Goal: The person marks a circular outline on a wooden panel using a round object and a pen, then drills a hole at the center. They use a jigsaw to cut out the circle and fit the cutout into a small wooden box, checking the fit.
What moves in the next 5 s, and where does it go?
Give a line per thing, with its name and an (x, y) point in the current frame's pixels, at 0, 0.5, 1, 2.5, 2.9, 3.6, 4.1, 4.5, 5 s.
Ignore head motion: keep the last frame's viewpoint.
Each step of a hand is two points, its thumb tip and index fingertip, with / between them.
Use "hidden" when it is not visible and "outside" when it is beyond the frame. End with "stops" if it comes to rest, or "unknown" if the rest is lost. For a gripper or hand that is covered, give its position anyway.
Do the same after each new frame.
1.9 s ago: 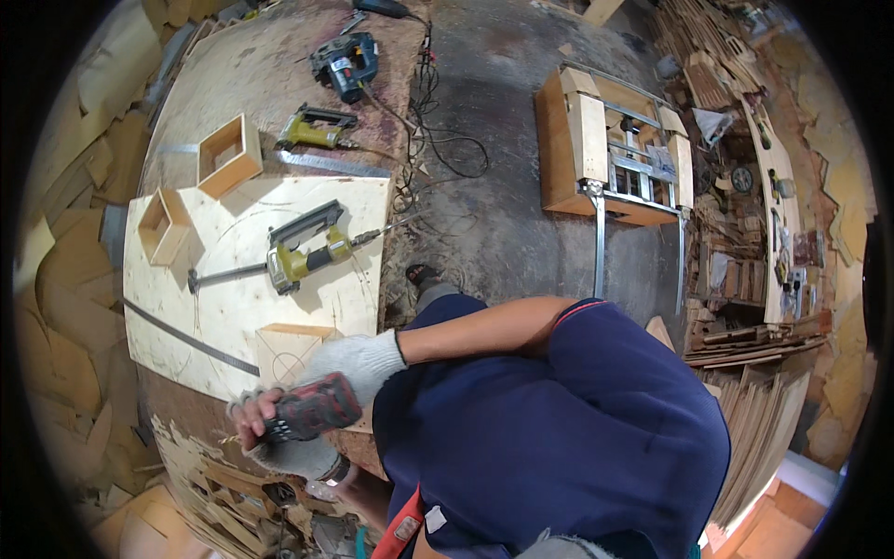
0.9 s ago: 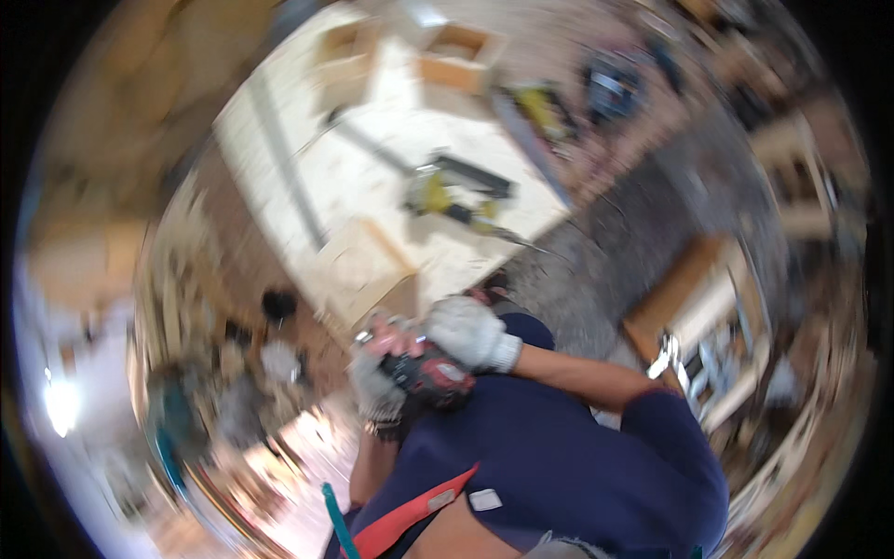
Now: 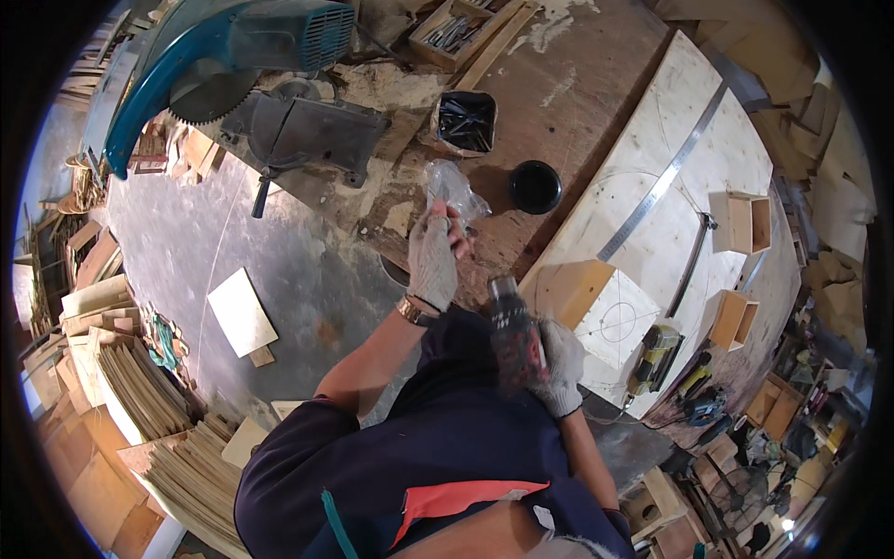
red and black cordless drill: (517, 342) (508, 244) (532, 275) (523, 261) (533, 263) (582, 291) (582, 286) (559, 263) (505, 195)
clear plastic bag: (454, 189) (454, 189) (454, 189) hidden hidden (498, 198) (550, 177) (551, 195) (554, 194)
left hand: (436, 202)/(454, 219) (447, 144)/(437, 140) (441, 126)/(437, 118) (314, 224)/(327, 213) (296, 238)/(296, 242) (496, 210)/(492, 203) (540, 207)/(544, 201) (546, 225)/(543, 221) (555, 233)/(563, 213)
right hand: (526, 342)/(531, 328) (497, 260)/(501, 238) (503, 292)/(523, 274) (494, 295)/(512, 254) (500, 283)/(521, 260) (536, 302)/(556, 286) (537, 296)/(554, 283) (516, 281)/(527, 269) (496, 228)/(514, 186)

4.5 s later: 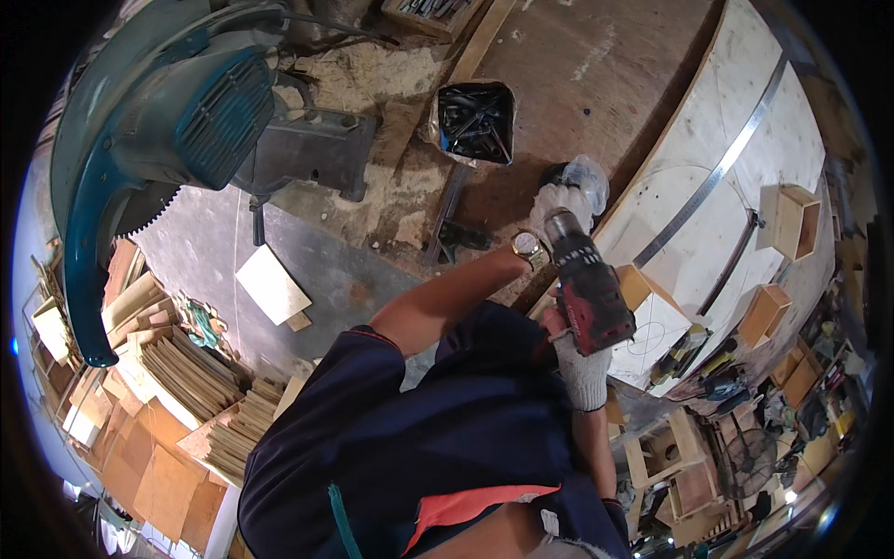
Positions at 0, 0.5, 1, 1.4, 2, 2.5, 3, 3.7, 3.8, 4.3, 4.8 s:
red and black cordless drill: (590, 291) (530, 228) (560, 236) (558, 249) (554, 247) (565, 302) (581, 358) (609, 428) (612, 433) (602, 462) (600, 465)
thick silver drill bit: hidden hidden hidden hidden hidden hidden (435, 114) (642, 419) (643, 427) (651, 441) (654, 436)
left hand: (578, 214)/(575, 209) (588, 238)/(599, 214) (480, 131)/(474, 106) (465, 153)/(459, 135) (464, 125)/(458, 112) (462, 122)/(459, 98) (441, 115)/(427, 117) (650, 429)/(645, 417) (650, 437)/(645, 423) (644, 438)/(643, 454) (640, 434)/(641, 452)
right hand: (542, 313)/(555, 293) (519, 272)/(542, 215) (526, 282)/(556, 226) (525, 290)/(553, 244) (519, 291)/(547, 244) (537, 324)/(560, 291) (572, 374)/(571, 338) (584, 420)/(611, 403) (597, 425)/(627, 397) (593, 435)/(608, 425) (595, 437)/(605, 428)

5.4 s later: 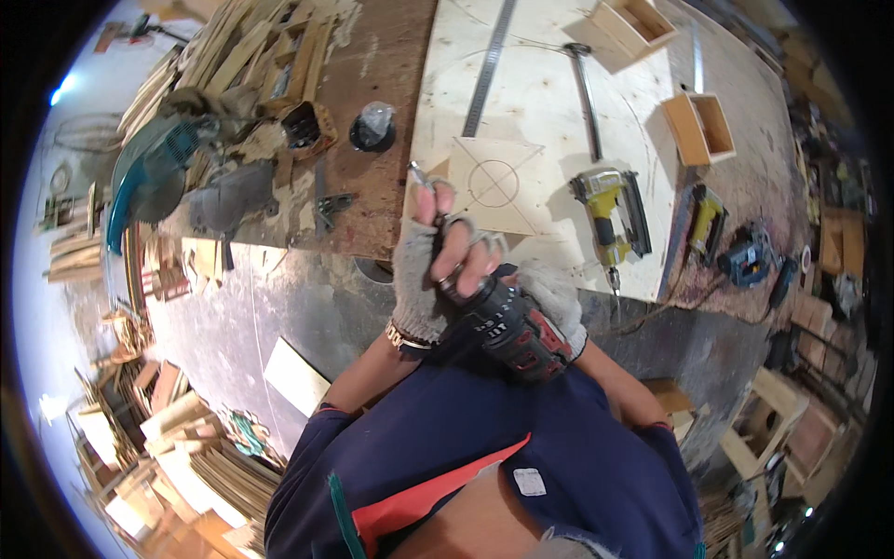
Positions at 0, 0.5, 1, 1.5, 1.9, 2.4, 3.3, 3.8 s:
red and black cordless drill: (511, 324) (536, 310) (533, 317) (506, 330) (505, 328) (516, 322) stops
thick silver drill bit: (422, 179) (444, 189) (440, 203) (429, 201) (424, 203) (430, 212) (428, 207) (432, 233)
left hand: (413, 193)/(443, 204) (440, 203)/(481, 214) (441, 217)/(481, 223) (424, 211)/(448, 229) (411, 216)/(446, 235) (432, 223)/(473, 232) (419, 220)/(456, 238) (399, 238)/(466, 248)

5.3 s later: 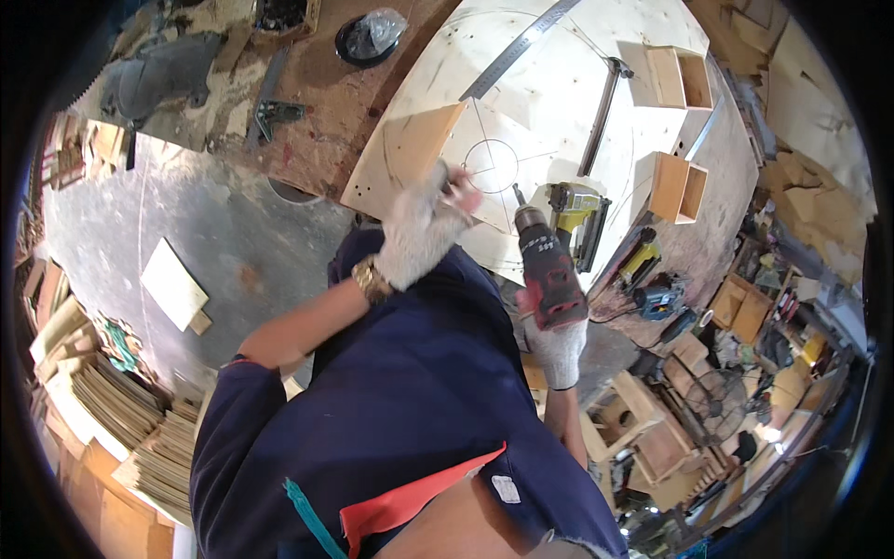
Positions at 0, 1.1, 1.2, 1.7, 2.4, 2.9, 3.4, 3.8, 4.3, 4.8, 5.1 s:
red and black cordless drill: (549, 273) (555, 229) (556, 229) (557, 229) (554, 222) (546, 219) (541, 208) (543, 207) (637, 261) (666, 258) (683, 231)
thick silver drill bit: (518, 196) (510, 193) (511, 193) (511, 194) (508, 192) (503, 190) (496, 189) (496, 188) hidden hidden hidden
wooden box marked with a circle: (472, 161) (479, 171) (479, 170) (479, 170) (480, 172) (480, 172) (477, 169) (481, 165) (468, 170) (445, 154) (431, 135)
left hand: (475, 196)/(462, 181) (525, 140)/(499, 107) (525, 140)/(500, 107) (526, 139)/(501, 106) (525, 139)/(501, 107) (525, 139)/(500, 108) (526, 141)/(501, 109) (524, 139)/(499, 105) (509, 139)/(486, 105) (468, 90)/(448, 69) (445, 74)/(422, 64)
right hand: (515, 294)/(541, 270) (543, 270)/(562, 246) (544, 268)/(563, 245) (550, 271)/(568, 246) (563, 268)/(574, 244) (559, 263)/(567, 231) (558, 245)/(567, 224) (559, 247)/(575, 232) (605, 299)/(622, 285) (643, 257)/(646, 265) (666, 233)/(670, 237)

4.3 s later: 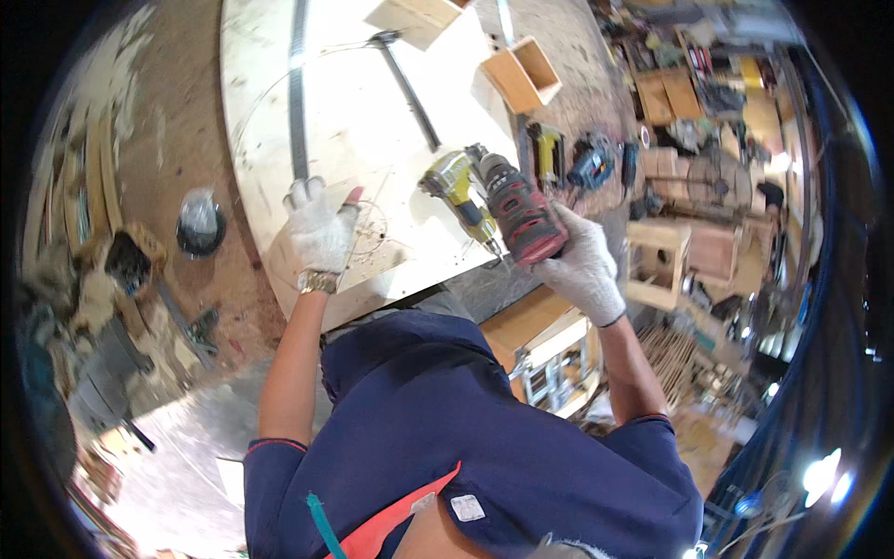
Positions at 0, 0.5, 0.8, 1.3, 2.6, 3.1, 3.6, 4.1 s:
red and black cordless drill: (520, 211) (569, 145) (567, 105) (560, 110) stops
wooden box marked with a circle: (356, 240) (332, 244) (310, 239) (308, 246) (379, 252) (380, 247) (383, 244) (384, 241)
blue and black jigsaw: (591, 164) (591, 164) (591, 164) (568, 165) (474, 275) (455, 282) (442, 271) (441, 275)
left hand: (359, 193)/(321, 186) (299, 189)/(271, 189) (273, 193)/(252, 202) (277, 203)/(261, 212) (351, 242)/(346, 252) (357, 234)/(347, 249) (364, 229)/(349, 247) (366, 230)/(351, 244)
right hand: (531, 247)/(536, 222) (549, 158)/(557, 160) (551, 118)/(558, 117) (600, 165)/(587, 164) (540, 290)/(521, 263) (530, 265)/(507, 249) (512, 245)/(492, 231) (509, 252)/(488, 237)

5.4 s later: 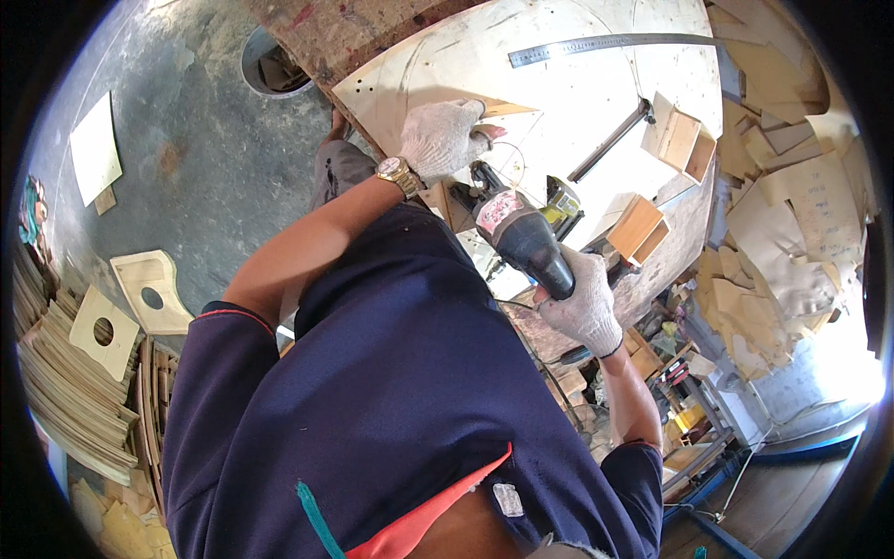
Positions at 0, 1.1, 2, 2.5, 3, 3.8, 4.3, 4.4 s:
blue and black jigsaw: (514, 228) (500, 232) (494, 231) (488, 228) (482, 227) (476, 221) (473, 216) (468, 215)
left hand: (499, 138)/(469, 123) (495, 128)/(480, 104) (494, 128)/(491, 101) (491, 129)/(489, 101) (488, 129)/(489, 103) (485, 129)/(480, 107) (490, 127)/(495, 91) (527, 128)/(539, 96)
right hand: (547, 289)/(543, 266) (519, 296)/(519, 268) (497, 297)/(506, 268) (488, 299)/(502, 261) (471, 293)/(495, 264) (457, 288)/(471, 261) (444, 284)/(467, 255) (437, 284)/(461, 256)

